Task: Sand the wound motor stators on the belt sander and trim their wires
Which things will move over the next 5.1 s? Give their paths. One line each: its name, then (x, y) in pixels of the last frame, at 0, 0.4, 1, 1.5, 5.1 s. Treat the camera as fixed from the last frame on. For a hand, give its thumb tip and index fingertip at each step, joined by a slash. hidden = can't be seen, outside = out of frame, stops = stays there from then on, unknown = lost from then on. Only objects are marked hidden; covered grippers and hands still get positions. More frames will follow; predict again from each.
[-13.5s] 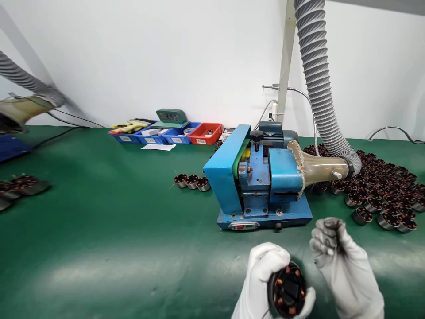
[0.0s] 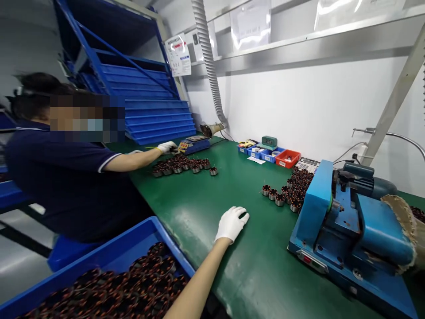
copper-wound motor stator: (280, 200) (280, 200) (280, 200) (280, 200) (384, 266)
left hand: (250, 216)/(248, 211) outside unknown

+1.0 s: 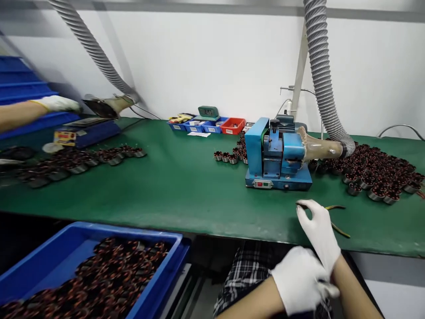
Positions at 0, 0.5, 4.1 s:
copper-wound motor stator: (234, 159) (234, 159) (290, 168)
left hand: (336, 295)/(323, 291) (248, 202)/(247, 202) (295, 171)/(288, 168)
right hand: (298, 207)/(294, 205) (301, 204)/(301, 203) (286, 171)/(288, 167)

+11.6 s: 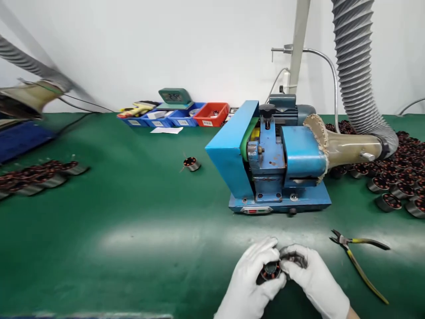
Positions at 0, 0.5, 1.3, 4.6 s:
copper-wound motor stator: (270, 271) (271, 265) (310, 218) (302, 200)
left hand: (274, 275)/(275, 258) (268, 284)/(271, 247) (315, 223)/(306, 201) (311, 200)/(295, 189)
right hand: (278, 266)/(277, 261) (284, 263)/(283, 248) (292, 236)/(299, 203) (293, 204)/(299, 191)

